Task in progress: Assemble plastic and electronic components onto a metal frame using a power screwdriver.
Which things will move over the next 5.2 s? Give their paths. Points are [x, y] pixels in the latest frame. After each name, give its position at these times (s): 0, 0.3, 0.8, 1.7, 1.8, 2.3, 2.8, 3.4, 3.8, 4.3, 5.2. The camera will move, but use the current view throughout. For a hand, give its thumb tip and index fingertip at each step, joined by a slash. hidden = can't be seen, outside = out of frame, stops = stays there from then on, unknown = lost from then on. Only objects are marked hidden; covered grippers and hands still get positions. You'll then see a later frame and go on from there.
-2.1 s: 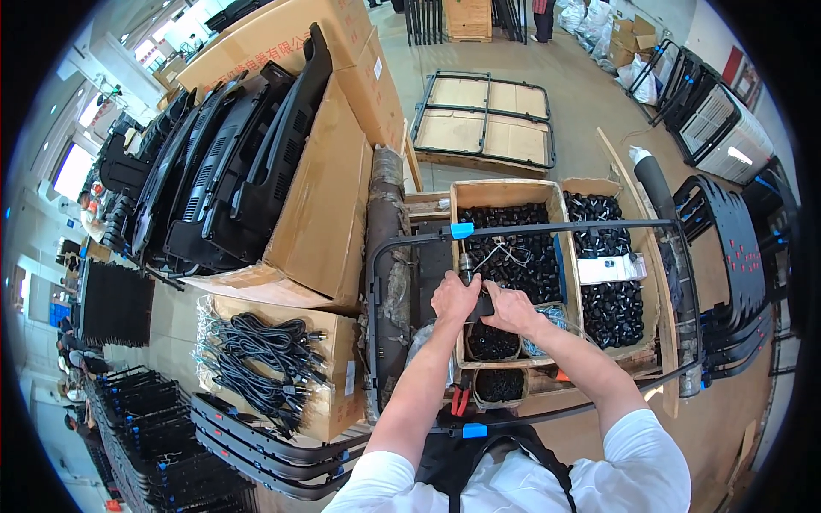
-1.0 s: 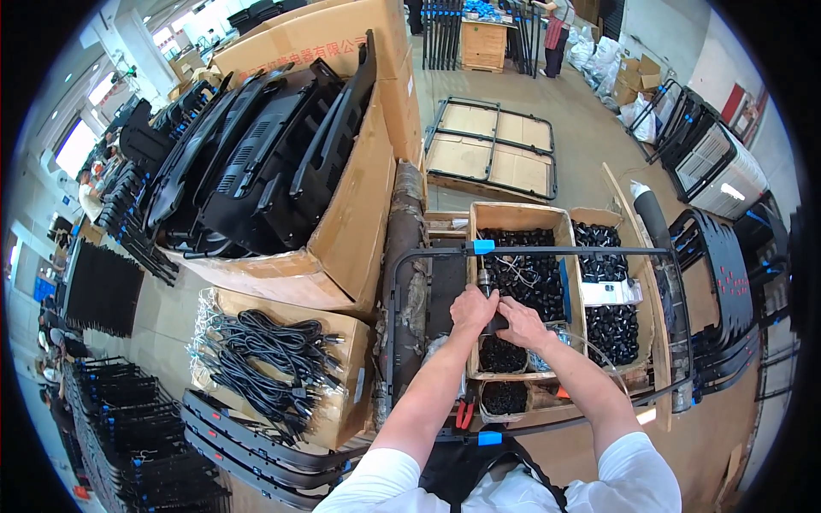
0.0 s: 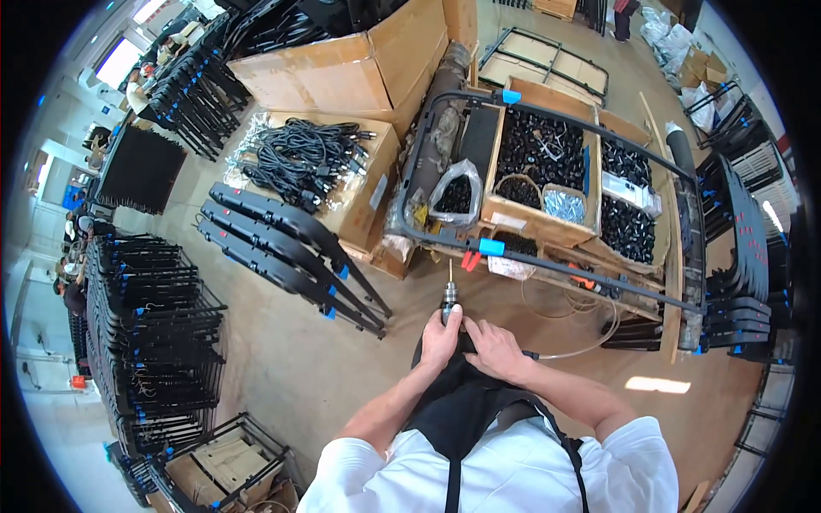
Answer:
pneumatic power screwdriver: [452, 314] [466, 316] [466, 306] [468, 303] [467, 302] [469, 315] [483, 312] [483, 309] [487, 304] [488, 306] [543, 342]
left hand: [459, 306]/[457, 318] [471, 301]/[463, 314] [472, 292]/[460, 300] [473, 288]/[463, 297] [472, 289]/[463, 298] [477, 300]/[469, 309] [488, 299]/[479, 308] [489, 294]/[478, 302] [493, 289]/[480, 295] [495, 290]/[484, 298] [534, 327]/[527, 325]
right hand: [470, 355]/[470, 320] [472, 350]/[479, 317] [468, 342]/[481, 306] [468, 337]/[476, 316] [468, 339]/[475, 317] [474, 348]/[482, 325] [484, 347]/[497, 317] [485, 343]/[500, 311] [487, 338]/[505, 302] [488, 341]/[495, 313] [541, 370]/[555, 348]

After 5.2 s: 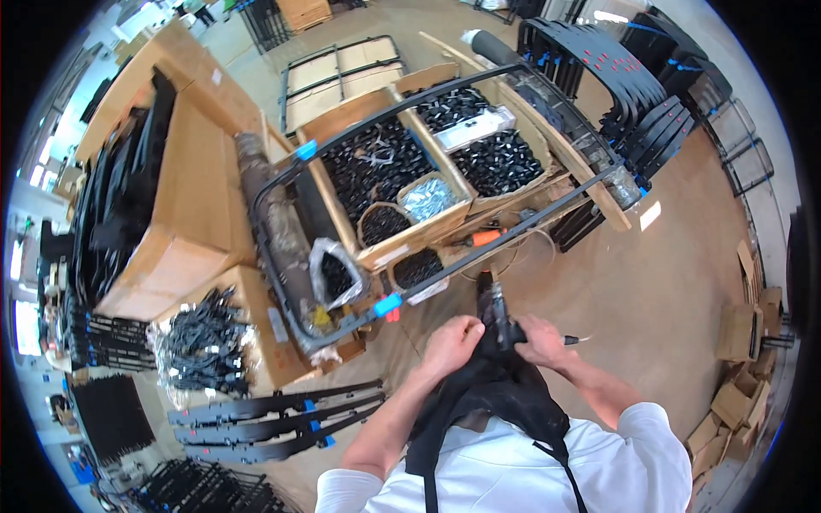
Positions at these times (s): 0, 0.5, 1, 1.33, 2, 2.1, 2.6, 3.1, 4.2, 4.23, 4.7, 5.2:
pneumatic power screwdriver: [500, 323] [555, 217] stops
black threaded knob: hidden [468, 179] [487, 152] [504, 72] [513, 65] stops
black threaded knob: hidden hidden hidden [502, 181] [590, 172] [596, 174] [623, 179] [616, 177] [618, 175] [617, 174] [616, 181] [616, 181]
left hand: [479, 327]/[474, 327] [478, 184]/[465, 182] [494, 157]/[489, 151] [503, 79]/[501, 73] [507, 71]/[512, 64] [507, 69]/[512, 63] [504, 64]/[507, 62] [510, 67]/[511, 65] stops
right hand: [519, 346]/[515, 318] [558, 233]/[563, 210] [537, 191]/[537, 192] [503, 188]/[502, 188] [594, 176]/[587, 167] [599, 177]/[593, 167] [624, 183]/[624, 173] [617, 180]/[616, 172] [612, 173]/[623, 174] [611, 170]/[621, 171] [622, 198]/[631, 191] [626, 188]/[629, 187]

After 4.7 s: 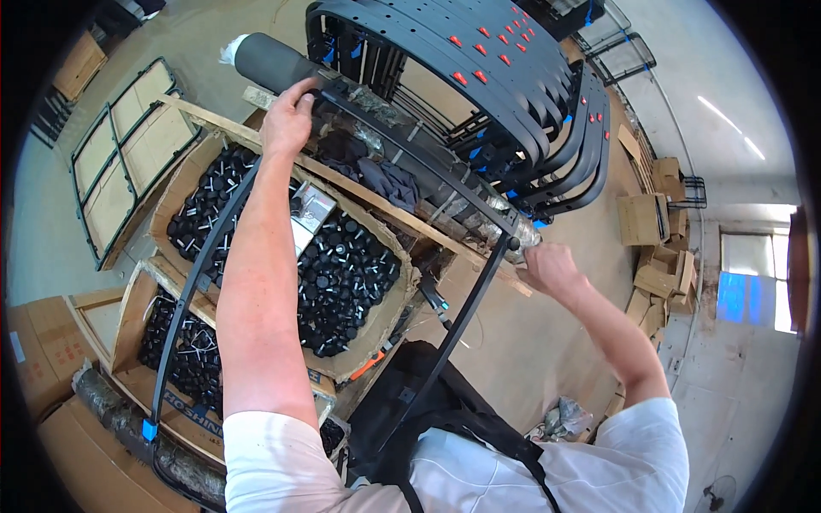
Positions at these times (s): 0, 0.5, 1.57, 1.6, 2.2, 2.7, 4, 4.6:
black threaded knob: hidden hidden hidden hidden hidden [337, 229] [182, 293] [187, 288]
black threaded knob: hidden hidden hidden hidden hidden [198, 204] [304, 424] [328, 459]
left hand: [314, 94]/[311, 84] [318, 92]/[309, 75] [284, 99]/[256, 103] [306, 98]/[277, 106] [220, 169]/[216, 163] [206, 211]/[202, 200] [311, 431]/[301, 411] [336, 465]/[323, 451]
right hand: [523, 268]/[534, 250] [529, 257]/[532, 251] [506, 249]/[523, 246] [506, 249]/[524, 246] [514, 246]/[530, 247] [347, 231]/[352, 219] [194, 291]/[176, 285] [163, 295]/[169, 264]

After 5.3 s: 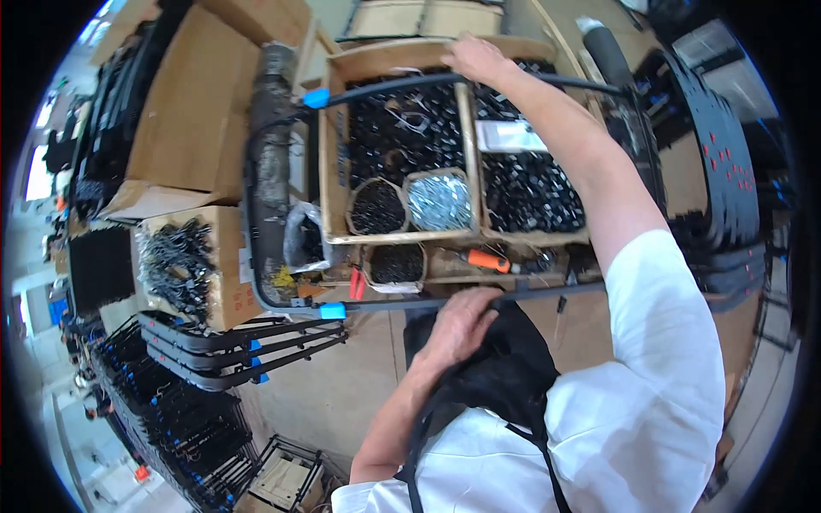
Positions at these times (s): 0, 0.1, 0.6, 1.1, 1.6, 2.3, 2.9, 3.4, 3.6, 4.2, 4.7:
black threaded knob: [457, 69] [459, 67] [478, 65] [486, 64] [483, 65] [479, 68] [489, 60] [489, 66] [480, 63] [482, 65] [485, 70]
black threaded knob: [494, 303] [501, 304] [509, 282] [528, 287] [526, 289] [526, 299] [526, 297] [517, 287] [518, 292] [520, 290] [533, 294]
left hand: [496, 315]/[500, 293] [501, 317]/[507, 295] [509, 296]/[518, 279] [527, 300]/[531, 289] [523, 301]/[533, 289] [520, 307]/[528, 294] [518, 301]/[528, 293] [523, 306]/[524, 285] [515, 311]/[523, 289] [523, 308]/[520, 285] [529, 306]/[536, 290]
right hand: [452, 58]/[458, 53] [456, 62]/[463, 57] [477, 58]/[486, 51] [475, 54]/[499, 52] [485, 66]/[494, 52] [472, 58]/[500, 57] [504, 60]/[501, 51] [504, 60]/[506, 57] [497, 62]/[497, 59] [499, 58]/[500, 56] [494, 74]/[493, 59]

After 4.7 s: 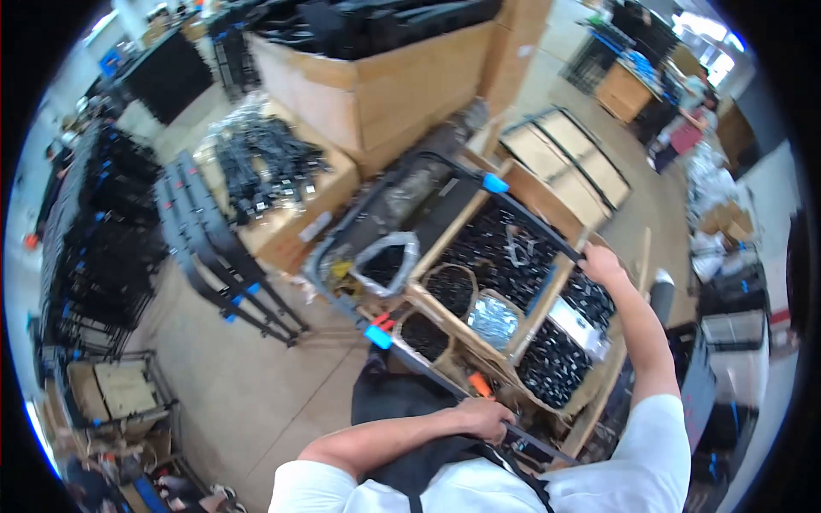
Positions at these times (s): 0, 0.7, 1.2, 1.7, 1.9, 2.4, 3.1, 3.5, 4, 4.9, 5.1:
black threaded knob: [508, 425] [489, 424] [503, 422] [498, 420] [499, 419] [500, 419] [497, 413] [499, 412] [503, 420] stops
black power cord: hidden hidden [280, 134] [266, 119] [237, 102] [183, 87] [405, 321] [407, 314] [409, 313] [409, 307] [410, 307]
left hand: [503, 430]/[510, 423] [273, 176]/[268, 166] [295, 135]/[279, 142] [266, 113]/[269, 117] [238, 106]/[235, 97] [190, 109]/[193, 113] [391, 348]/[384, 341] [395, 337]/[389, 328] [398, 333]/[391, 325] stops
right hand: [580, 263]/[586, 252] [498, 423]/[505, 411] [511, 411]/[525, 428] [512, 409]/[531, 403] [516, 405]/[532, 399] [514, 406]/[534, 412] [506, 409]/[523, 408] [505, 405]/[522, 422] [507, 431]/[519, 427] [513, 432]/[517, 429] [517, 436]/[520, 436]

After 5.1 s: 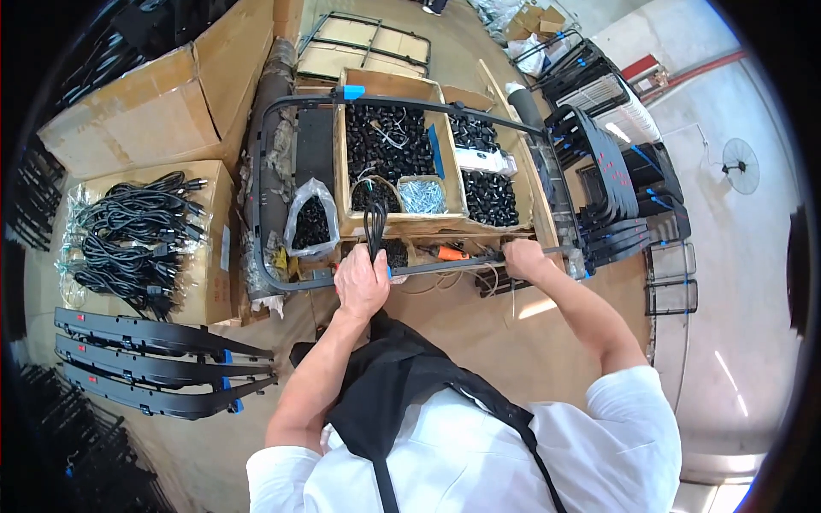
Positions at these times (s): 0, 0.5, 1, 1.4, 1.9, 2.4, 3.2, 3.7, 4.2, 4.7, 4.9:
black power cord: [373, 231] [378, 229] [380, 228] [373, 228] [372, 231] [381, 242] [390, 194] [360, 284] [317, 317] [324, 333] [325, 333]
left hand: [384, 256]/[372, 259] [384, 254]/[370, 259] [382, 253]/[369, 259] [382, 254]/[370, 259] [379, 253]/[369, 258] [392, 269]/[388, 282] [358, 353]/[337, 334] [314, 287]/[316, 273] [268, 304]/[287, 297] [295, 315]/[308, 308] [282, 314]/[288, 307]
right hand: [519, 262]/[520, 261] [509, 251]/[511, 251] [493, 244]/[506, 257] [507, 274]/[514, 261] [490, 263]/[496, 249] [404, 180]/[389, 196] [395, 189]/[395, 219] [374, 284]/[378, 304] [329, 325]/[334, 345] [327, 340]/[332, 361] [329, 336]/[333, 356]

